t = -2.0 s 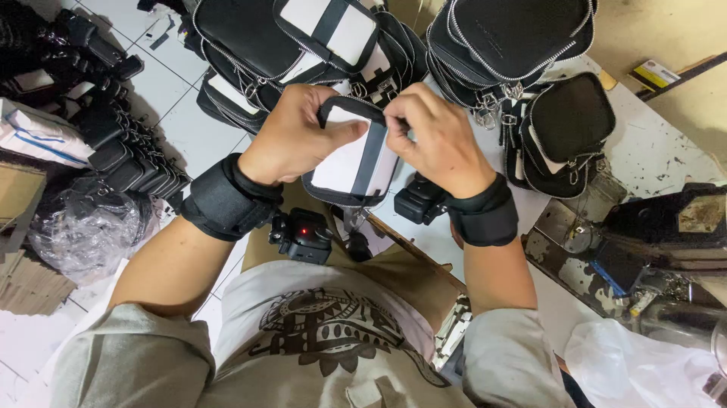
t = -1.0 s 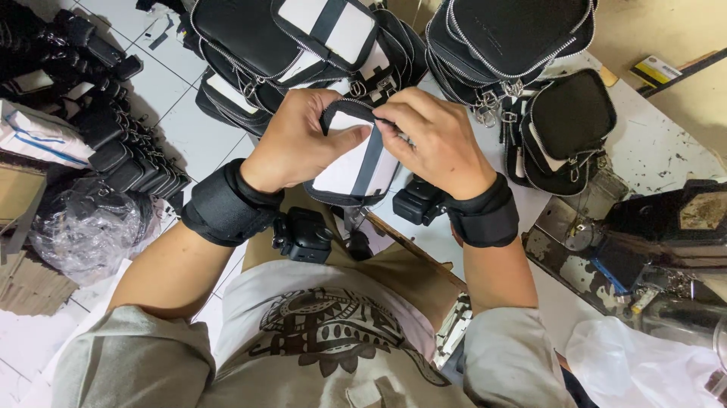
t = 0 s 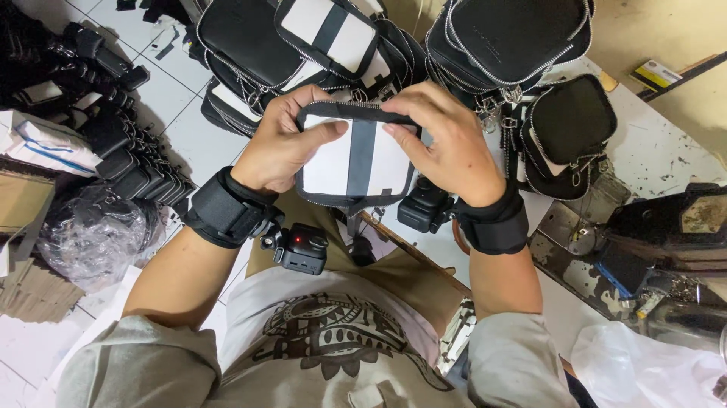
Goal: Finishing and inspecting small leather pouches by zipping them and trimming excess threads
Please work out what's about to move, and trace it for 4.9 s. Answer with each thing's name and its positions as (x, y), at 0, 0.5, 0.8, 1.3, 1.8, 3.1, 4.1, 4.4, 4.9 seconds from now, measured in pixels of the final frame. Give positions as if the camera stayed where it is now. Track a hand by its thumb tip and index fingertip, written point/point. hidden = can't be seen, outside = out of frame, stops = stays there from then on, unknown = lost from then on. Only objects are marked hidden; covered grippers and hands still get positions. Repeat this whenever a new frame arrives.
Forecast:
black leather zip pouch with white panel: (358, 154) (353, 156) (354, 156) (353, 155) (353, 157) (350, 119) (325, 69) (323, 65) (322, 56)
scissors with red-brown handles: (460, 232) hidden hidden hidden hidden hidden hidden (482, 193) (493, 194)
left hand: (346, 127)/(342, 110) (350, 125)/(346, 110) (349, 130)/(347, 114) (348, 126)/(344, 110) (346, 124)/(342, 109) (308, 98)/(297, 81) (339, 120)/(339, 93) (343, 124)/(338, 90) (340, 127)/(328, 85)
right hand: (392, 125)/(383, 108) (388, 120)/(384, 119) (393, 122)/(390, 121) (389, 125)/(384, 119) (390, 122)/(389, 119) (405, 129)/(405, 129) (432, 163)/(440, 147) (479, 212)/(487, 178) (500, 222)/(499, 175)

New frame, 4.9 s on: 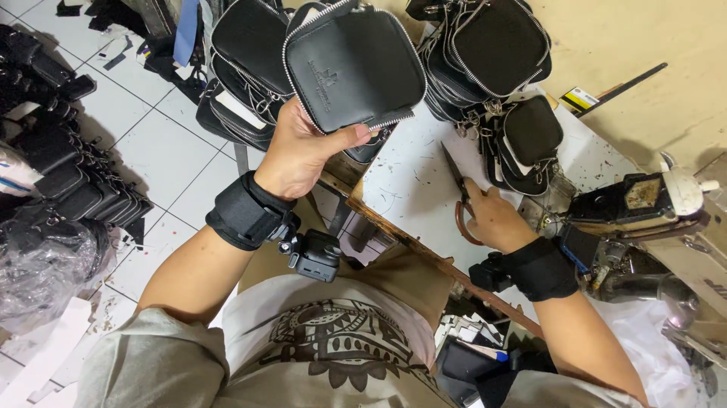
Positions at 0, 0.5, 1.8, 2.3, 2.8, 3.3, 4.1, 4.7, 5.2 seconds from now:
black leather zip pouch with white panel: (356, 70) (346, 68) (350, 80) (353, 83) (349, 84) (359, 98) (381, 162) (389, 178) (505, 54)
scissors with red-brown handles: (466, 197) (470, 186) (430, 170) (430, 171) (450, 179) (440, 185) (446, 194) stops
left hand: (367, 130)/(357, 95) (365, 127)/(352, 89) (377, 131)/(367, 101) (376, 132)/(368, 106) (368, 124)/(362, 100) (379, 130)/(374, 109) (354, 126)/(340, 111) (378, 160)/(373, 144) (475, 51)/(466, 56)
right hand: (474, 221)/(469, 181) (471, 216)/(475, 175) (431, 185)/(430, 155) (434, 186)/(431, 157) (445, 197)/(455, 171) (441, 199)/(445, 168) (424, 168)/(426, 167) (428, 176)/(429, 163) (480, 158)/(484, 147)

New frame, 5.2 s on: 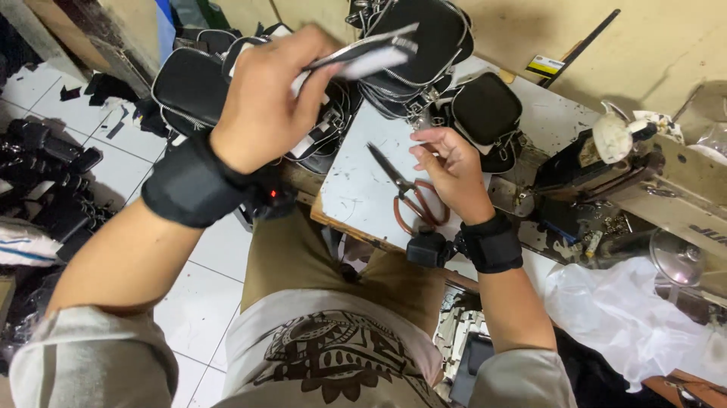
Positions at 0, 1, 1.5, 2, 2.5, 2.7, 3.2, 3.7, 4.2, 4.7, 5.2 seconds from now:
black leather zip pouch with white panel: (363, 57) (421, 28) (397, 33) stops
black leather zip pouch with white panel: (486, 108) (486, 108) (486, 108) (485, 108) (486, 105) (486, 104) (491, 99) (346, 128) (312, 139) (322, 149) (323, 152)
left hand: (334, 61)/(329, 67) (405, 82)/(419, 41) (323, 108)/(323, 76) (323, 159)/(321, 141) (332, 167)/(331, 149) (335, 169)/(336, 150) (339, 172)/(342, 146) (293, 140)/(311, 110) (315, 130)/(309, 108) (326, 143)/(324, 123) (325, 148)/(325, 124)
right hand: (415, 152)/(416, 141) (469, 135)/(473, 135) (471, 141)/(478, 140) (472, 130)/(484, 119) (463, 127)/(473, 124) (465, 125)/(473, 132) (545, 106)/(536, 94) (415, 113)/(408, 94) (336, 111)/(331, 89) (344, 108)/(342, 108) (340, 118)/(337, 115)

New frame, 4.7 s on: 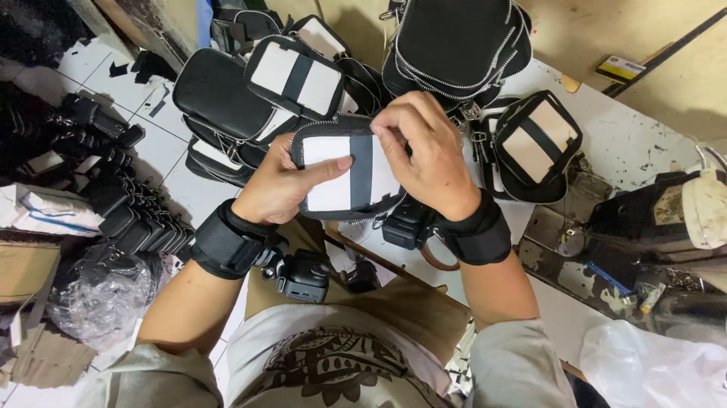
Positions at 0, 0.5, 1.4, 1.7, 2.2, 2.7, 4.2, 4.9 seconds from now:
black leather zip pouch with white panel: (350, 168) (350, 172) (343, 177) (341, 179) (342, 181) stops
left hand: (355, 163)/(355, 138) (352, 169)/(356, 140) (347, 165)/(347, 162) (345, 166)/(349, 158) (344, 174)/(346, 148) (352, 175)/(353, 146) (353, 176)/(355, 153) (357, 178)/(361, 158)
right hand: (379, 125)/(376, 125) (372, 137)/(369, 133) (382, 140)/(377, 142) (383, 140)/(380, 139) (380, 148)/(378, 142) (369, 156)/(367, 146) (373, 152)/(365, 151) (367, 152)/(367, 153)

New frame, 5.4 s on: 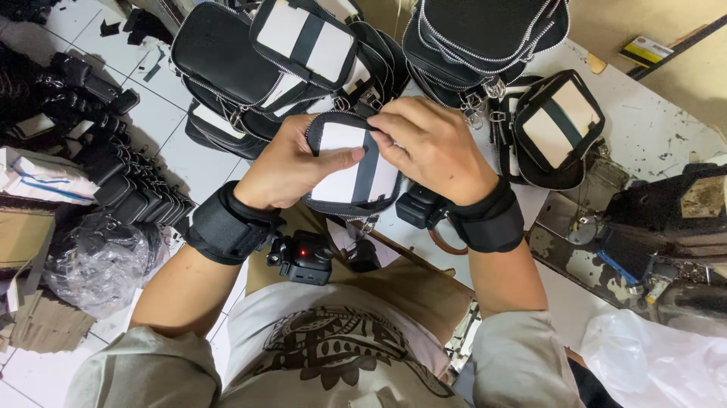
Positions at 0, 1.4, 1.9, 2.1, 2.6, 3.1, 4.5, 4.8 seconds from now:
black leather zip pouch with white panel: (352, 162) (348, 160) (348, 164) (349, 165) (351, 164) (350, 140) (290, 130) (302, 132)
scissors with red-brown handles: (443, 233) (443, 233) (443, 233) (443, 233) (443, 233) (443, 233) (475, 194) (437, 209)
left hand: (365, 155)/(370, 132) (354, 154)/(367, 137) (361, 152)/(369, 133) (360, 154)/(370, 135) (364, 154)/(370, 138) (330, 151)/(345, 131) (319, 146)/(320, 152) (330, 148)/(330, 157)
right hand: (378, 126)/(377, 129) (378, 132)/(378, 131) (380, 132)/(371, 127) (377, 131)/(370, 134) (384, 127)/(383, 123) (380, 138)/(374, 129) (471, 223)/(480, 178) (432, 229)/(439, 183)

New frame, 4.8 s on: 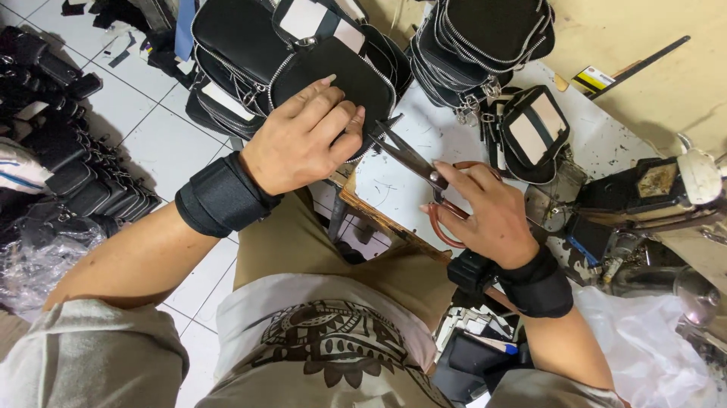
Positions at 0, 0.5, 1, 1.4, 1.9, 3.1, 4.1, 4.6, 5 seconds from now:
black leather zip pouch with white panel: (333, 95) (336, 95) (333, 97) (341, 104) (382, 106) (374, 71) (373, 133) (371, 139) (367, 142)
scissors with red-brown handles: (437, 181) (432, 183) (449, 169) (446, 173) (441, 171) hidden hidden hidden hidden
left hand: (356, 113)/(355, 121) (361, 113)/(357, 120) (357, 115)/(354, 120) (363, 126)/(362, 132) (367, 111)/(364, 94) (350, 71)/(351, 42) (363, 117)/(375, 95) (363, 123)/(376, 104) (358, 123)/(368, 105)
right hand: (428, 204)/(437, 162) (425, 206)/(434, 168) (444, 192)/(452, 158) (455, 197)/(449, 165) (428, 138)/(453, 71) (407, 76)/(419, 47) (407, 94)/(406, 88) (403, 98)/(400, 101) (402, 105)/(400, 101)

